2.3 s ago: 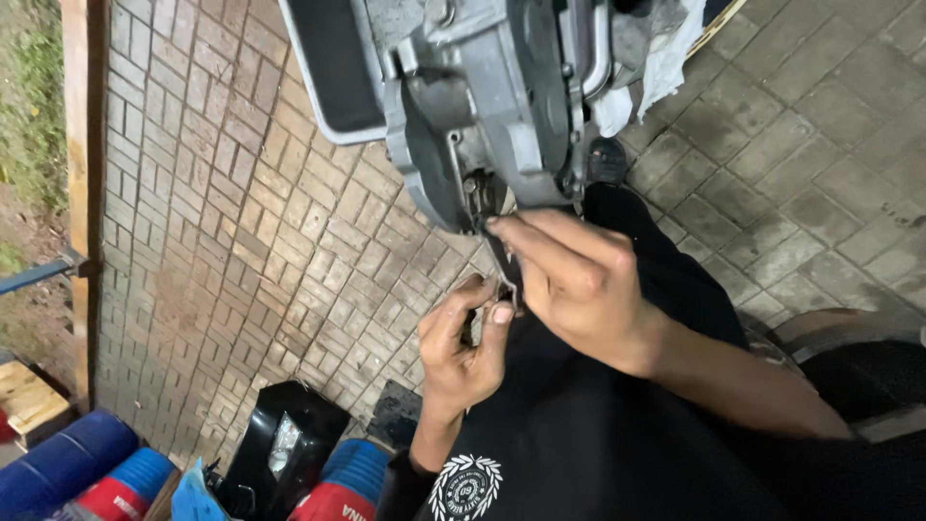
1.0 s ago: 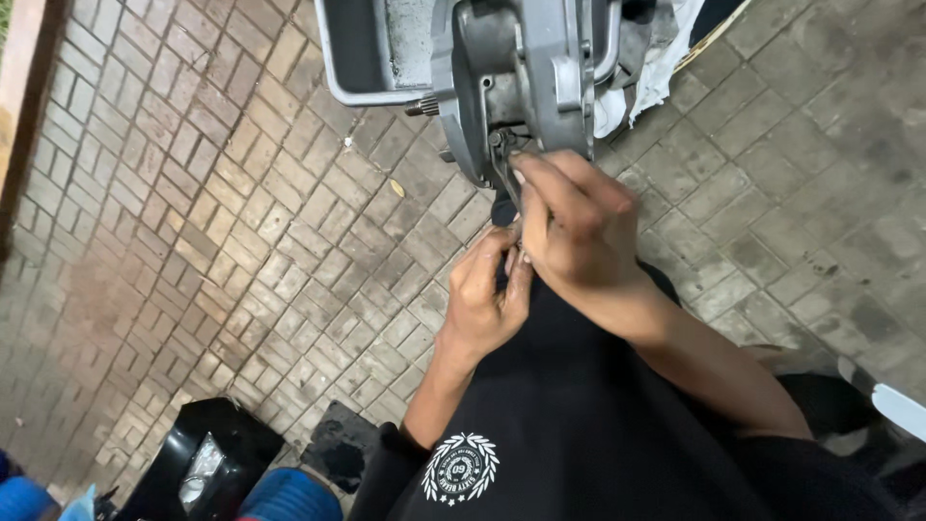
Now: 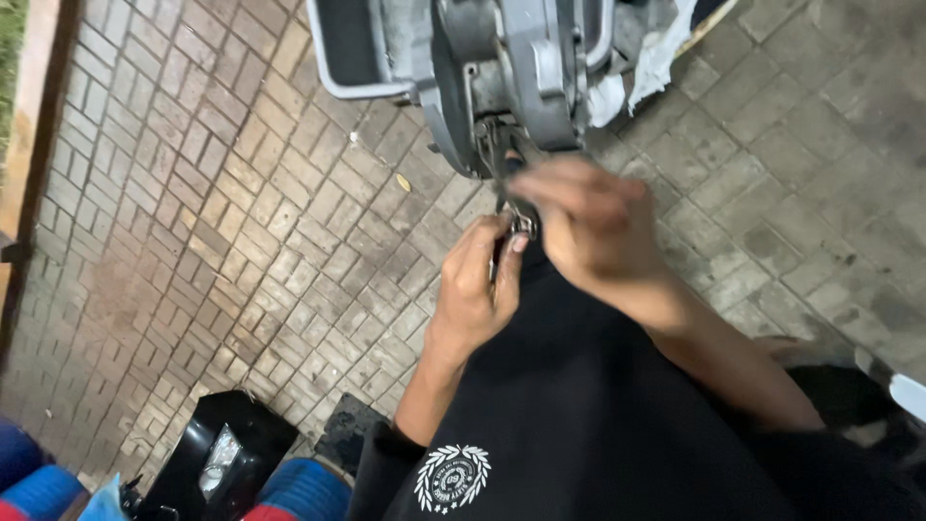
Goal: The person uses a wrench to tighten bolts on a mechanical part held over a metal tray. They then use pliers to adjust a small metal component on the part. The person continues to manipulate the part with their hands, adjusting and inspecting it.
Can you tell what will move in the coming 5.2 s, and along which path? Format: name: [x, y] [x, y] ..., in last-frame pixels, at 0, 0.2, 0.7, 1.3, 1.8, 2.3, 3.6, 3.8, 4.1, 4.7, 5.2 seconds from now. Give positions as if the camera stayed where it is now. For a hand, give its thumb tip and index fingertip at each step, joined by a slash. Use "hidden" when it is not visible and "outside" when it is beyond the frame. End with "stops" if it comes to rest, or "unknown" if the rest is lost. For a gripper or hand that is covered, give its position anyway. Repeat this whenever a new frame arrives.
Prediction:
small gray piece of sandpaper: [524, 153] [540, 217] [488, 223] [478, 201] [486, 210] [496, 222] [450, 213] [475, 207] [483, 202] [497, 230] [512, 242]
left hand: [523, 237]/[518, 222] [520, 235]/[516, 219] [525, 234]/[524, 211] [535, 234]/[531, 213] [531, 239]/[525, 226] [528, 241]/[526, 235] [446, 218]/[440, 214] [491, 205]/[487, 201] [492, 196]/[499, 189] [500, 235]/[508, 229] [502, 249]/[512, 239]
right hand: [529, 175]/[507, 177] [560, 219]/[545, 216] [521, 218]/[493, 223] [499, 195]/[493, 192] [537, 210]/[494, 206] [538, 207]/[508, 214] [515, 246]/[504, 224] [530, 232]/[540, 170] [524, 232]/[524, 197] [524, 239]/[520, 200] [525, 240]/[520, 201]

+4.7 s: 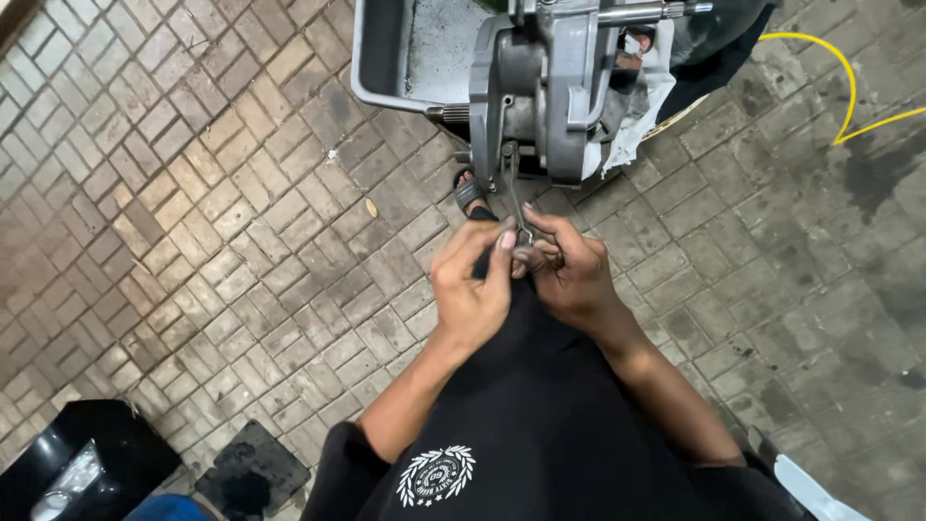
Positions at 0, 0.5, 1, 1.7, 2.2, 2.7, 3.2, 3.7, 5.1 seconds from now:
gray aluminum engine casing: [547, 80] [547, 80] [547, 80] [547, 80] [547, 80] [547, 80] [547, 80] [547, 80] outside
wrench-like metal lever arm: [515, 195] [514, 193] [515, 195] [517, 198] [518, 198] [511, 191] [516, 186] [513, 188] [535, 199]
small gray piece of sandpaper: [508, 227] [521, 238] [514, 254] [507, 264] [524, 264] [563, 259] [543, 242] [532, 247] [554, 113]
left hand: [510, 232]/[518, 227] [511, 243]/[521, 236] [509, 258]/[521, 255] [496, 267]/[507, 265] [517, 270]/[524, 266] [494, 214]/[512, 226] [518, 205]/[519, 245] [519, 207]/[514, 249] [478, 129]/[456, 100]
right hand: [522, 246]/[525, 212] [524, 245]/[525, 212] [527, 248]/[526, 212] [529, 251]/[529, 212] [521, 294]/[533, 216] [569, 262]/[572, 244] [541, 249]/[534, 251] [542, 251]/[532, 248] [559, 142]/[552, 131]

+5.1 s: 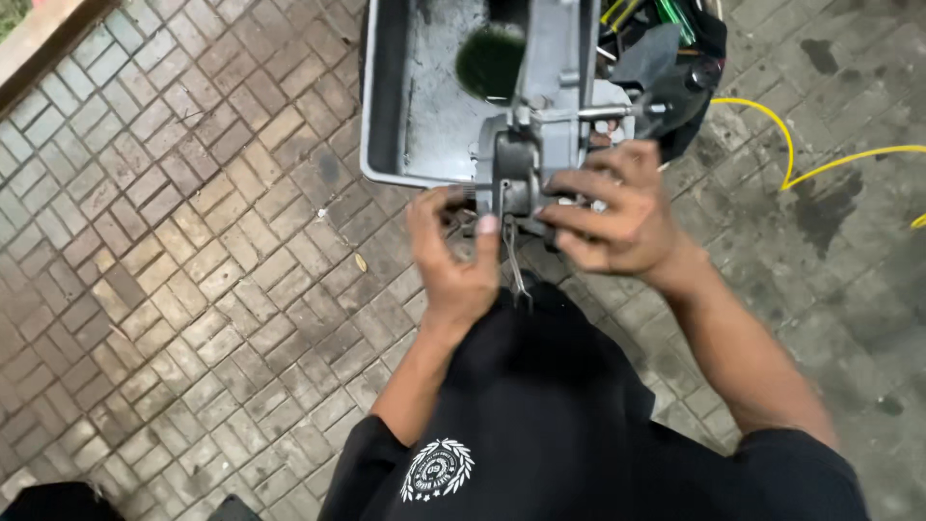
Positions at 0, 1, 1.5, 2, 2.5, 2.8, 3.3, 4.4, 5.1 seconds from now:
gray aluminum engine casing: [547, 109] outside outside outside outside outside outside stops
small gray piece of sandpaper: [547, 203] [640, 48] [593, 37] [584, 17] [583, 0] outside outside outside outside
left hand: [486, 219]/[465, 195] [575, 137]/[538, 115] [610, 103]/[530, 109] [604, 89]/[529, 97] [604, 86]/[532, 93] [602, 87]/[532, 92] [603, 94]/[534, 94] [597, 94]/[530, 102] [590, 98]/[529, 101]
right hand: [554, 226]/[546, 217] [695, 18]/[645, 48] [612, 39]/[594, 39] [607, 30]/[585, 23] [610, 13]/[587, 14] [605, 14]/[587, 17] outside/[590, 10] outside outside

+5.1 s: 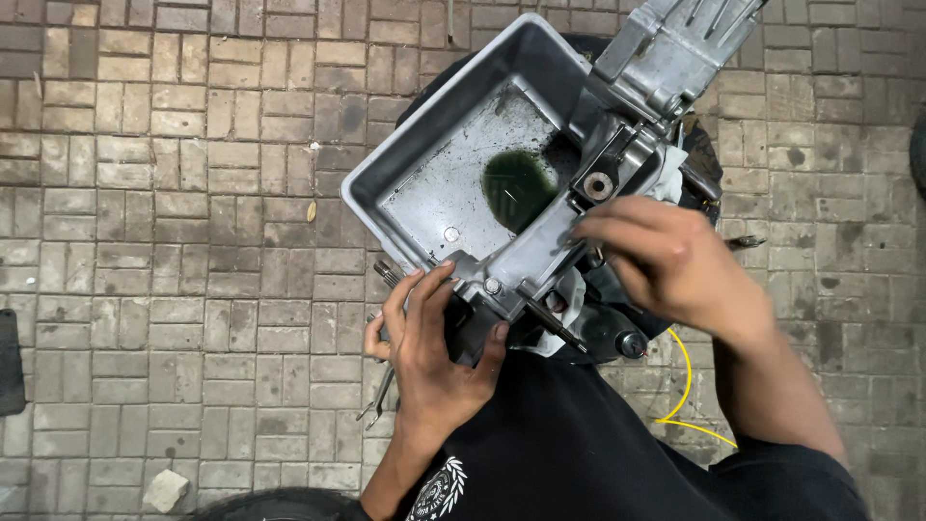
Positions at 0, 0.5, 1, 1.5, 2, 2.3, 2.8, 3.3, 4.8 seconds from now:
gray aluminum engine casing: [587, 194] [585, 194] [585, 193] [583, 193] [578, 198] [581, 198] [578, 201] [579, 200] [557, 228]
small gray piece of sandpaper: [574, 233] [546, 247] [536, 260] [537, 264] [551, 255] [538, 254] [496, 294] [503, 273] [475, 340]
left hand: [502, 324]/[460, 287] [502, 324]/[458, 283] [498, 324]/[457, 283] [497, 321]/[456, 282] [493, 325]/[455, 286] [490, 328]/[457, 289] [491, 332]/[457, 290] [490, 330]/[458, 290] [454, 353]/[452, 294]
right hand: [608, 245]/[577, 233] [597, 269]/[542, 260] [579, 268]/[535, 274] [567, 276]/[539, 277] [586, 264]/[547, 268] [540, 264]/[528, 241] [509, 300]/[504, 310] [513, 284]/[510, 289] [475, 338]/[476, 343]

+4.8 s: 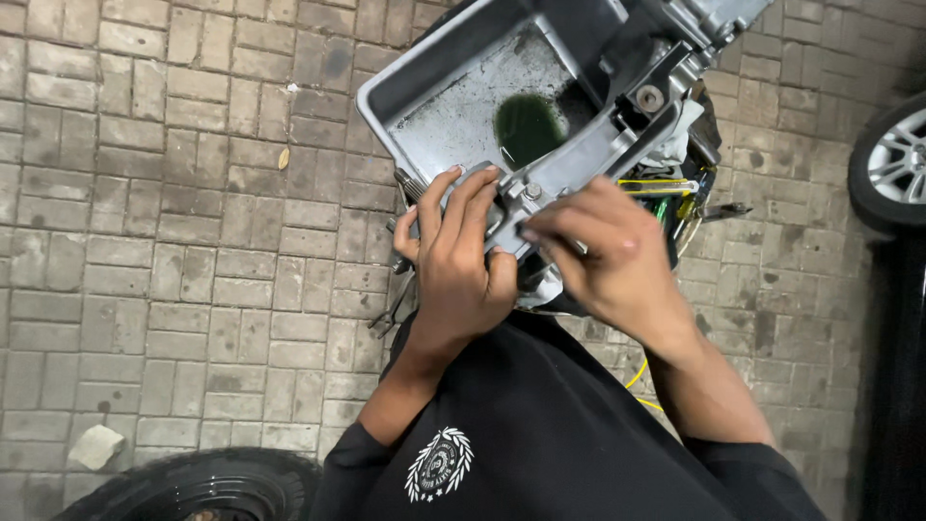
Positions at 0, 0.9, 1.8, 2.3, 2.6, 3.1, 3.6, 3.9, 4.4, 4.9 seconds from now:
gray aluminum engine casing: [629, 116] [640, 121] [643, 129] [638, 136] [627, 137] [625, 138] [618, 141] [618, 141] [617, 145] [705, 124]
small gray piece of sandpaper: [527, 232] [522, 210] [531, 212] [607, 191] [540, 252] [515, 264] [487, 283] [490, 279] [605, 194] [730, 100]
left hand: [495, 252]/[501, 187] [499, 255]/[505, 192] [500, 258]/[508, 198] [467, 252]/[500, 197] [446, 227]/[457, 174] [446, 226]/[457, 177] [446, 223]/[454, 176] [444, 228]/[452, 177] [447, 229]/[453, 177] [559, 249]/[523, 186]
right hand: [527, 230]/[528, 235] [524, 216]/[533, 215] [525, 218]/[541, 216] [603, 207]/[601, 199] [566, 290]/[531, 248] [538, 274]/[509, 272] [525, 294]/[493, 266] [521, 303]/[491, 269] [609, 198]/[604, 192] [728, 108]/[731, 97]

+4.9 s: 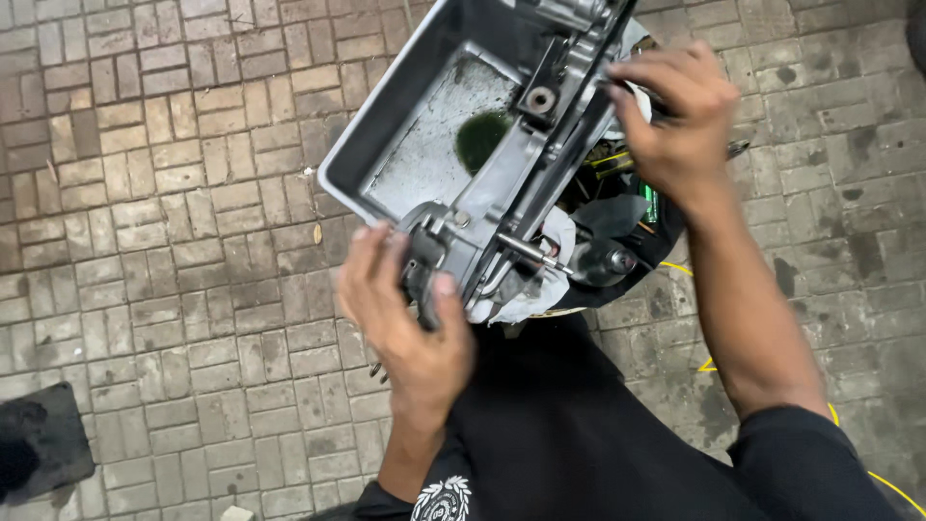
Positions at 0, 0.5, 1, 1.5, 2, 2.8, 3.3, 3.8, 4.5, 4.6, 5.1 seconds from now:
gray aluminum engine casing: [535, 130] [562, 97] [566, 87] [571, 77] stops
small gray piece of sandpaper: [608, 77] [567, 100] [565, 99] [574, 84] [568, 85] [581, 83] [571, 68] [575, 72] [581, 77] [588, 62] [591, 64]
left hand: [442, 282]/[401, 236] [563, 144]/[515, 109] [553, 139]/[513, 112] [568, 108]/[537, 62] [566, 110]/[548, 63] [559, 111]/[544, 63] [562, 104]/[547, 59] [557, 116]/[543, 64] stops
right hand: [610, 84]/[607, 74] [587, 108]/[562, 108] [582, 112]/[564, 109] [573, 112]/[569, 94] [594, 129]/[566, 93] [619, 129]/[579, 92] [601, 126]/[562, 84] [611, 96]/[593, 61] [604, 80]/[569, 95] [612, 58]/[579, 73] [607, 82]/[578, 78]

